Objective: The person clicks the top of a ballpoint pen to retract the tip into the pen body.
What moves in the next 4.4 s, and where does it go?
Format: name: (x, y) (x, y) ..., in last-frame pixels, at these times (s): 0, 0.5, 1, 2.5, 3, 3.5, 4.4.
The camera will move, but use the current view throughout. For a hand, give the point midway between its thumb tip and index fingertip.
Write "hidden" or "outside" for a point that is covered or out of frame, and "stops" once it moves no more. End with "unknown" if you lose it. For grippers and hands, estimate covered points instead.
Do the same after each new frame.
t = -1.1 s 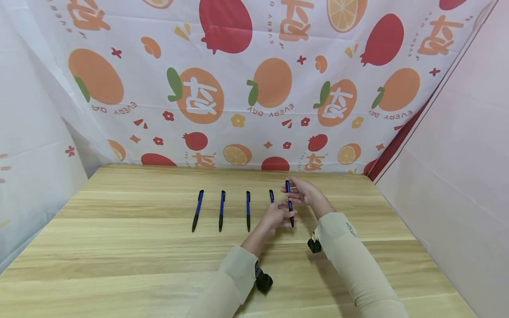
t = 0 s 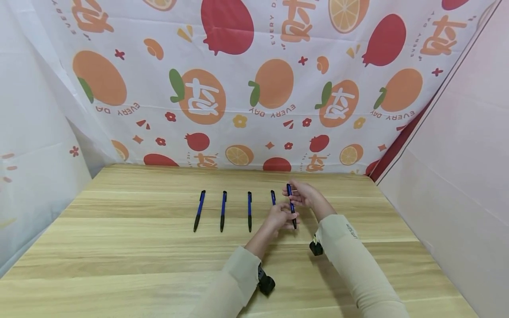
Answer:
right hand: (273, 186) (274, 187) (276, 186) (281, 190) (281, 196) stops

